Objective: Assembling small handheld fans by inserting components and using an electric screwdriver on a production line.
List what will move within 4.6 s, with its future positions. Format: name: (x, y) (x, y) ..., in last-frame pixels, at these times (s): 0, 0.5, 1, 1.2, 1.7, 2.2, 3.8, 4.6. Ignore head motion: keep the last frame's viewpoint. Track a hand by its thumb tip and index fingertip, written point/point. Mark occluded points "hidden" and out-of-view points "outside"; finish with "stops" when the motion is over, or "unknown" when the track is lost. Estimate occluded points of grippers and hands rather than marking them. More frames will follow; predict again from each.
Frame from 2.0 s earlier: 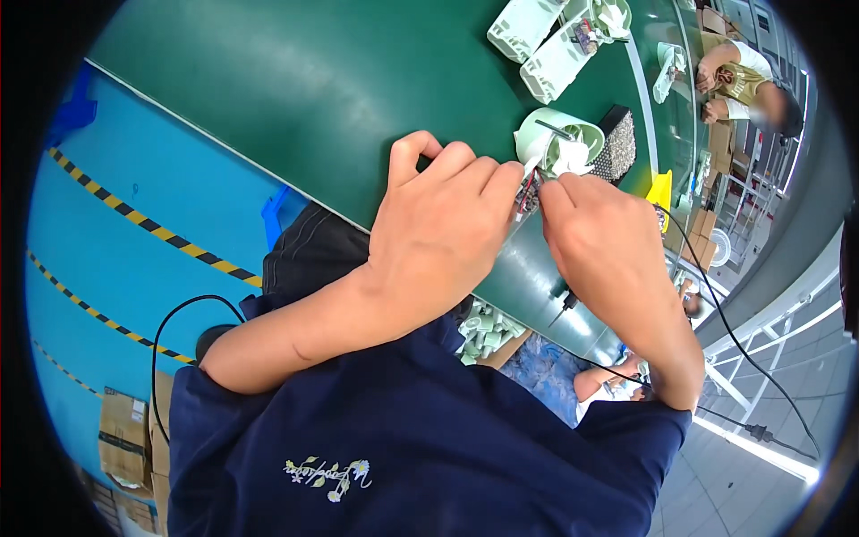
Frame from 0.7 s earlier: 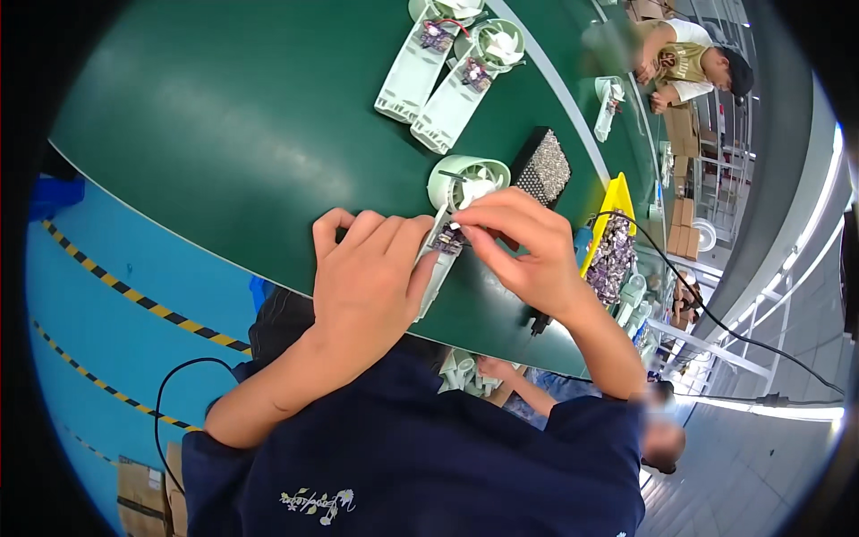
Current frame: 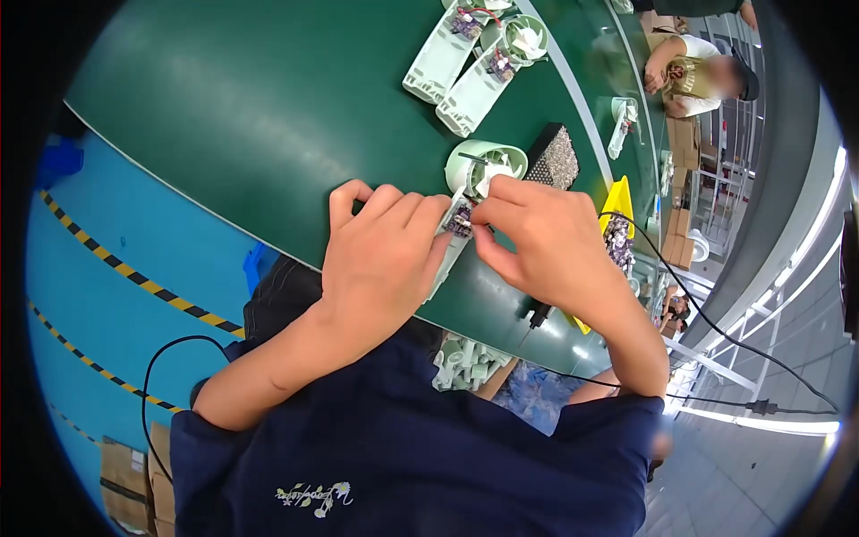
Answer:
mint green handheld fan with circuit board: (464, 215) (469, 208) (463, 217) (503, 203) (599, 53) (621, 75) stops
mint green handheld fan with circuit board: (494, 74) (494, 74) (494, 74) (494, 74) (494, 74) (491, 70) (462, 188) (466, 178)
left hand: (439, 234)/(443, 207) (440, 229)/(439, 222) (447, 234)/(445, 212) (489, 218)/(491, 178) (474, 51)/(501, 36) (469, 74)/(482, 55) (438, 219)/(447, 186) (432, 212)/(450, 184)
right hand: (485, 227)/(489, 221) (484, 226)/(494, 223) (485, 224)/(488, 215) (523, 198)/(525, 187) (610, 48)/(613, 49) (516, 73)/(518, 49) (491, 205)/(496, 194) (493, 200)/(498, 194)

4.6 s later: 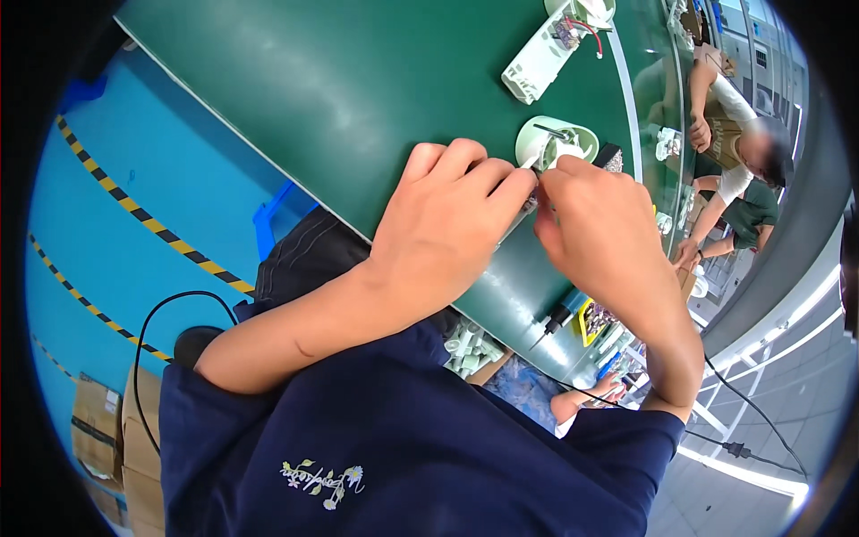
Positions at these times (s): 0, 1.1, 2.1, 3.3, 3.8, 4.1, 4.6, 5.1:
mint green handheld fan with circuit board: (534, 181) (527, 184) (526, 184) (527, 184) (534, 183) (528, 193) (554, 185) (635, 113)
mint green handheld fan with circuit board: (556, 43) (556, 43) (556, 43) (556, 43) (556, 43) (556, 43) (556, 43) (541, 28)
left hand: (493, 206)/(520, 183) (492, 202)/(525, 139) (493, 200)/(528, 145) (505, 209)/(524, 172) (505, 211)/(524, 169) (502, 205)/(516, 172) (508, 212)/(519, 181) (543, 35)/(567, 1)
right hand: (552, 208)/(558, 203) (534, 207)/(523, 190) (554, 197)/(555, 190) (553, 197)/(553, 187) (553, 196)/(563, 194) (553, 188)/(552, 170) (562, 220)/(576, 196) (563, 89)/(557, 83)

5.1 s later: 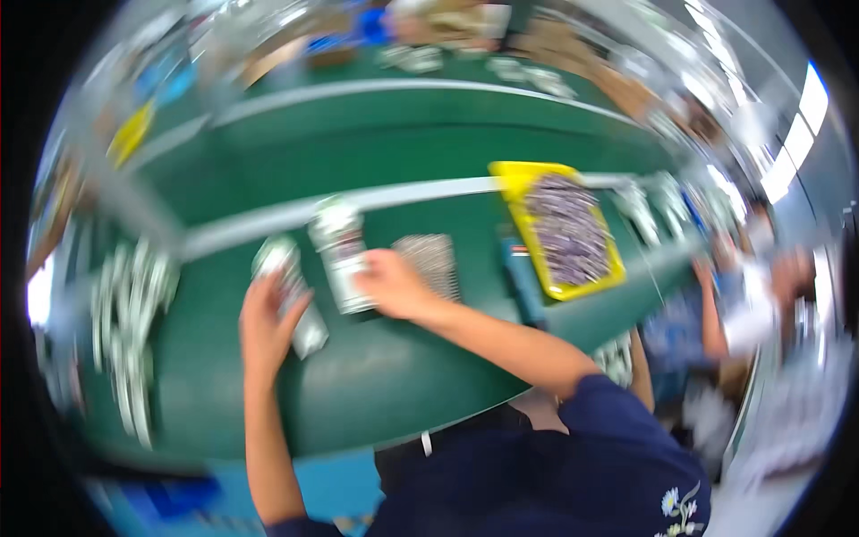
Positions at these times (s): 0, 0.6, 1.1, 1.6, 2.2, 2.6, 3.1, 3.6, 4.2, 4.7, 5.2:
mint green handheld fan with circuit board: (342, 255) (373, 143) (380, 170) stops
mint green handheld fan with circuit board: (290, 295) (290, 299) (308, 368) (333, 387) (370, 387) (374, 387) (380, 380) (384, 377) (383, 373) (383, 370) (385, 365)
left hand: (291, 305)/(269, 277) (263, 305)/(264, 299) (297, 362)/(288, 347) (324, 388)/(310, 377) (368, 397)/(356, 379) (372, 409)/(362, 397) (373, 400)/(363, 394) (375, 401)/(367, 392) stops
right hand: (339, 281)/(339, 277) (314, 174)/(324, 163) (288, 374)/(282, 354) (330, 384)/(328, 373) (377, 373)/(370, 364) (386, 382)/(380, 374) (403, 385)/(387, 382) (403, 374)/(387, 373) (403, 372)/(387, 373) (401, 369)/(384, 372) (412, 370)/(395, 374)

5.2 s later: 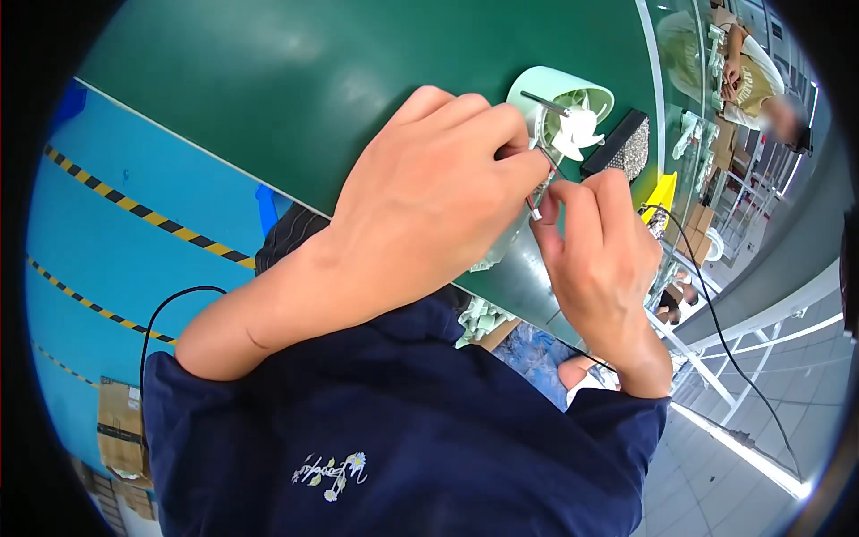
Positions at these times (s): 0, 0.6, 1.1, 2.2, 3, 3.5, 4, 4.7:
mint green handheld fan with circuit board: (537, 164) (517, 166) (509, 168) (518, 142) (523, 138) (530, 142) (538, 146) (547, 145)
left hand: (501, 185)/(520, 172) (486, 177)/(525, 150) (477, 225)/(502, 133) (516, 161)/(521, 153) (484, 188)/(517, 108) (499, 181)/(516, 121) (509, 180)/(519, 123) (509, 181)/(517, 131)
right hand: (556, 212)/(560, 199) (534, 206)/(544, 177) (507, 182)/(522, 164) (526, 170)/(551, 146) (547, 157)/(560, 148) (551, 158)/(559, 155) (553, 155)/(572, 155) (560, 159)/(567, 154)

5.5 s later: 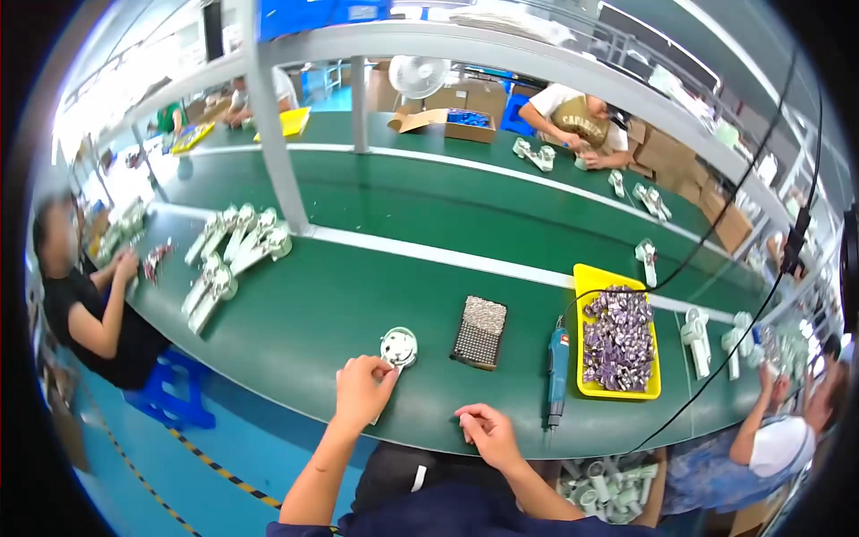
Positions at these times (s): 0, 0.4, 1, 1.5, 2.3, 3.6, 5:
mint green handheld fan with circuit board: (384, 368) (417, 273) (470, 140) (465, 162) (546, 183) stops
left hand: (394, 370)/(386, 370) (362, 311)/(359, 311) (452, 155)/(448, 154) (447, 189)/(442, 186) (412, 228)/(412, 220) (458, 195)/(449, 176) (449, 204)/(454, 200)
right hand: (461, 418)/(454, 414) (454, 432)/(447, 429) (469, 452)/(470, 446) (471, 450)/(477, 440) (474, 440)/(477, 437) (480, 438)/(483, 431) (489, 441)/(489, 436)

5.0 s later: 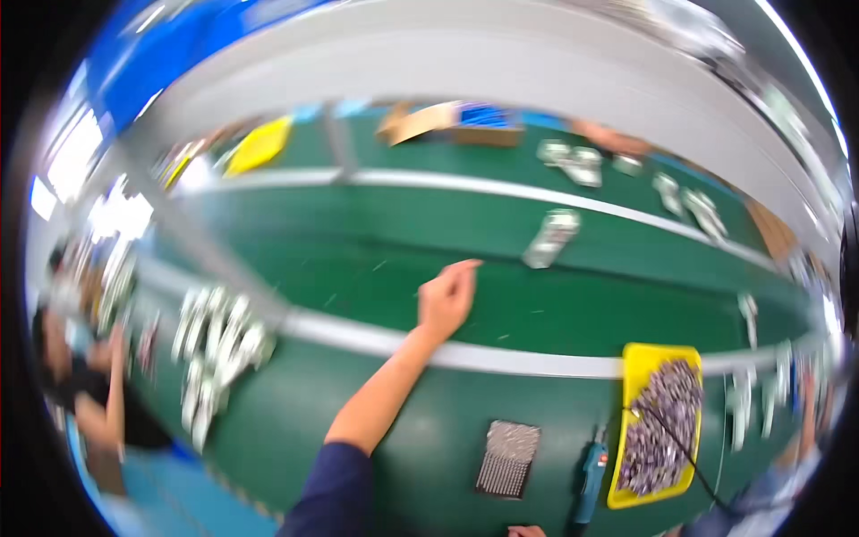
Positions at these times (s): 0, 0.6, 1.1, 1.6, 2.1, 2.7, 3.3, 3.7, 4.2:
mint green fan housing with blades: (208, 411) (220, 381) (214, 384) (210, 387) (210, 405) (331, 455) (425, 470) (433, 476) (434, 476)
mint green fan housing with blades: (192, 395) (200, 369) (199, 371) (196, 372) (190, 390) (327, 465) (399, 452) (390, 447) (395, 453)
left hand: (466, 269)/(473, 261) (225, 392)/(197, 376) (215, 389)/(191, 357) (207, 384)/(199, 377) (207, 389)/(201, 396) (332, 436)/(318, 441) (390, 446)/(384, 422) (378, 431)/(381, 402) (414, 478)/(438, 454)
right hand: (512, 532)/(512, 528) (526, 518)/(526, 512) (511, 518)/(512, 516) (511, 517)/(511, 516) (509, 520)/(509, 519) (523, 518)/(520, 515) (453, 506)/(466, 484) (448, 502)/(472, 474) (629, 446)/(636, 431)

